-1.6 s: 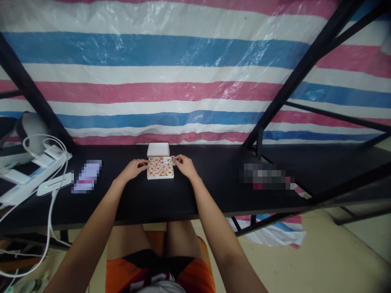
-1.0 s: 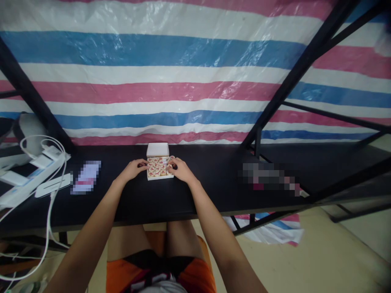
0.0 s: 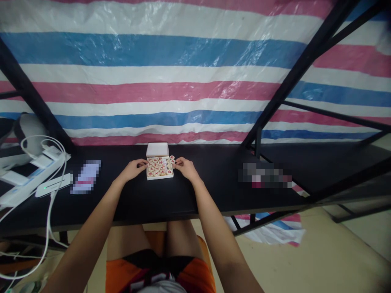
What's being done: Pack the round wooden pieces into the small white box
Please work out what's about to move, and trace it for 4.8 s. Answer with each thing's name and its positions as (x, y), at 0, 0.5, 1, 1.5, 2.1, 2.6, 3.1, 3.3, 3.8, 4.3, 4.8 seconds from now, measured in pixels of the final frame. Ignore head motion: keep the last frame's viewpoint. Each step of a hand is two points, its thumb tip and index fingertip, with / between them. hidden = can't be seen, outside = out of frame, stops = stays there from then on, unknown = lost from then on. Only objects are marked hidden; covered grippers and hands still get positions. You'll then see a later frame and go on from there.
round wooden piece: hidden (170, 171) (182, 168) (175, 170) hidden hidden (176, 170) stops
round wooden piece: hidden hidden hidden hidden hidden (165, 163) (178, 158) stops
round wooden piece: hidden hidden hidden hidden hidden hidden hidden hidden hidden (163, 171) (174, 162)
right hand: (173, 166)/(175, 163) (166, 175)/(168, 171) (181, 169)/(184, 167) (174, 171)/(178, 167) (163, 169)/(161, 167) (162, 166)/(163, 163) (181, 160)/(179, 159) (180, 161)/(177, 157) (159, 171)/(160, 166) (161, 173)/(161, 170) (174, 162)/(174, 161)

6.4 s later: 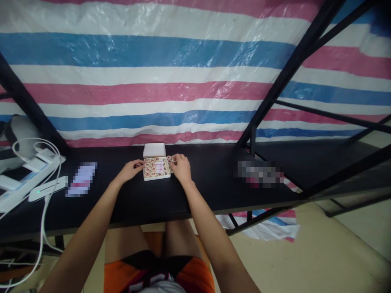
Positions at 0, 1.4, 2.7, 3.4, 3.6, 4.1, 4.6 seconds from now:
round wooden piece: hidden hidden (156, 170) (178, 169) stops
right hand: (173, 163)/(172, 160) (176, 167)/(174, 158) (155, 172)/(155, 172) (177, 169)/(177, 170) (183, 164)/(182, 164) (240, 175)/(258, 173) (172, 178)/(169, 174)

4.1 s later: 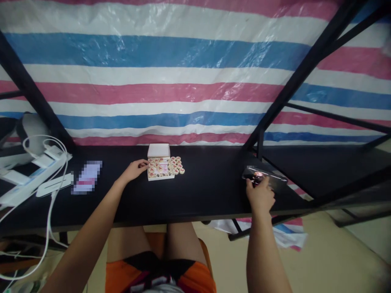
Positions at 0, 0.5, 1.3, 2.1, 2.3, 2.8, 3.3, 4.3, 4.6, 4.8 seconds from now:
round wooden piece: hidden hidden hidden hidden hidden hidden (162, 165) (183, 160) stops
right hand: (249, 180)/(267, 178) (177, 180)/(175, 175) (149, 178)/(149, 175) (152, 175)/(148, 169) (152, 175)/(147, 169) (152, 175)/(148, 171) (163, 167)/(159, 164) (189, 164)/(182, 157) (190, 167)/(186, 157) (188, 167)/(184, 158)

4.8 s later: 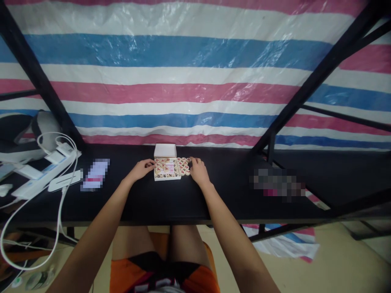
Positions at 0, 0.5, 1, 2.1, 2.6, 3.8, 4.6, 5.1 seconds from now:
right hand: (194, 167)/(190, 158) (170, 171)/(170, 168) (178, 164)/(178, 164) (173, 168)/(171, 167) (162, 173)/(160, 167) (191, 167)/(192, 165) (156, 181)/(153, 173) (166, 174)/(163, 172)

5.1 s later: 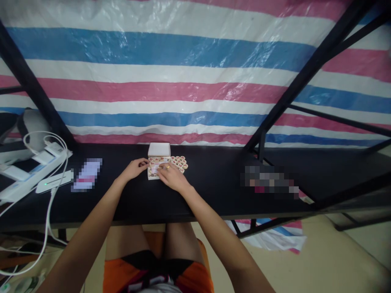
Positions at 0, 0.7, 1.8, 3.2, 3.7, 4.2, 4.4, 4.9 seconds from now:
round wooden piece: (159, 168) (189, 170) (187, 170) hidden hidden hidden hidden hidden
round wooden piece: hidden hidden hidden hidden (163, 161) (191, 154) (199, 163) (190, 162)
right hand: (159, 173)/(157, 172) (188, 172)/(190, 166) (151, 166)/(150, 164) (171, 162)/(168, 158) (163, 165)/(161, 162) (190, 155)/(191, 151) (199, 164)/(199, 163) (190, 162)/(189, 160)

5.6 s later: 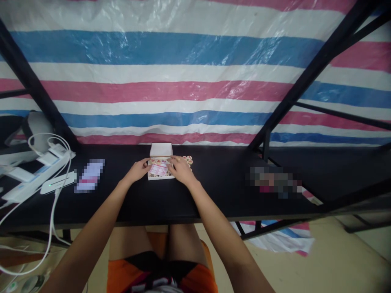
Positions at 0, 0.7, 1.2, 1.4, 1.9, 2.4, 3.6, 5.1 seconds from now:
left hand: (151, 166)/(152, 160) (151, 166)/(152, 160) (151, 166)/(152, 160) (151, 166)/(152, 160) (151, 165)/(153, 160) (154, 165)/(153, 160) (157, 166)/(157, 163) (161, 177)/(160, 170)
right hand: (169, 164)/(167, 160) (157, 170)/(158, 169) (198, 159)/(197, 156) (197, 163)/(197, 164) (195, 161)/(193, 162) (178, 164)/(174, 164) (175, 165)/(173, 162) (197, 163)/(197, 168)

